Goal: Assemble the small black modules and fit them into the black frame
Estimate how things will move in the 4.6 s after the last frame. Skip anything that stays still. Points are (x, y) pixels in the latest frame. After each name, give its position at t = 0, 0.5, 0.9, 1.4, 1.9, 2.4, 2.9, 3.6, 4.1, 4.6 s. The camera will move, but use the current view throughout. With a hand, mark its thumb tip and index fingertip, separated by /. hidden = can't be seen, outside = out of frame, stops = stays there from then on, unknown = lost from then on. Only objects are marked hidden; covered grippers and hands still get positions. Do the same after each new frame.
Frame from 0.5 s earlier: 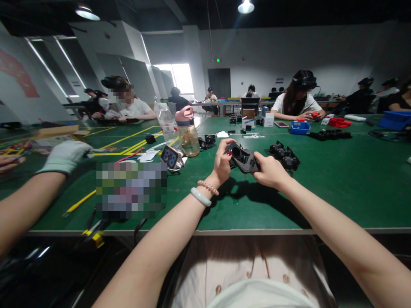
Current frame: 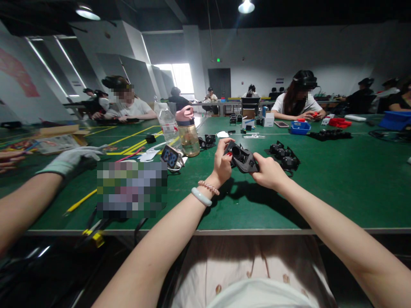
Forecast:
adjustable wrench with red and black handle: (260, 167) (260, 167) (270, 161) (270, 163) (269, 165) (262, 166) (260, 166) (270, 164) (270, 164) (267, 166)
small black module with round collar: (233, 154) (231, 151) (234, 154) (237, 160) (238, 161) (235, 155) (233, 154) (237, 160) stops
left hand: (232, 152)/(234, 144) (228, 150)/(232, 141) (230, 149)/(241, 145) (234, 153)/(247, 152) (235, 153)/(246, 151) (231, 153)/(238, 146) (231, 154)/(234, 144) (235, 154)/(245, 153) stops
right hand: (255, 172)/(252, 163) (254, 170)/(253, 163) (263, 166)/(260, 157) (267, 168)/(263, 160) (264, 169)/(260, 160) (258, 170)/(255, 163) (255, 171)/(253, 163) (266, 167)/(260, 158) (268, 169)/(261, 161) (265, 170)/(260, 162)

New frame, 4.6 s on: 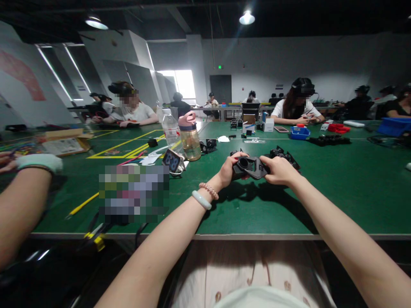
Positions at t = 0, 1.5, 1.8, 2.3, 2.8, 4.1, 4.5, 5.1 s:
adjustable wrench with red and black handle: (268, 170) (262, 172) (261, 172) (282, 161) (318, 155) (318, 169) (318, 169) (325, 175)
small black module with round collar: (240, 167) (237, 162) (237, 161) (238, 158) (244, 169) stops
left hand: (238, 159)/(249, 158) (232, 159)/(239, 154) (233, 161)/(238, 153) (240, 160)/(240, 152) (250, 174)/(249, 165) (253, 179)/(247, 167) (253, 180)/(247, 167) (251, 183)/(247, 167)
right hand: (267, 174)/(262, 167) (256, 176)/(254, 170) (257, 177)/(255, 171) (274, 164)/(274, 156) (308, 158)/(314, 156) (302, 162)/(311, 165) (307, 166)/(314, 165) (255, 171)/(251, 166)

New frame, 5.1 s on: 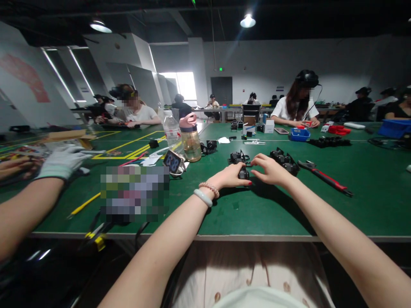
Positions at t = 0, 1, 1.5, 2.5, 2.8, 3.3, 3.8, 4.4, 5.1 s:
left hand: (251, 185)/(247, 168) (246, 178)/(246, 175) stops
right hand: (255, 173)/(251, 168) (251, 182)/(247, 172) (251, 182)/(248, 174) (251, 179)/(247, 175) (250, 177)/(248, 175) (250, 177)/(248, 176) (250, 177)/(248, 176) (252, 183)/(249, 174) (252, 182)/(248, 175)

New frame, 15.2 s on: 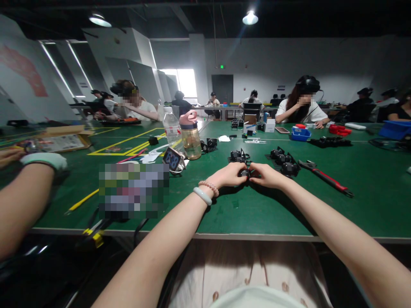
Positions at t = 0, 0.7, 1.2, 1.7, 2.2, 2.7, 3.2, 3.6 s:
right hand: (252, 180)/(250, 175) (253, 180)/(248, 175) (252, 181)/(246, 175) (252, 180)/(247, 175) (253, 179)/(247, 170) (255, 180)/(243, 168) stops

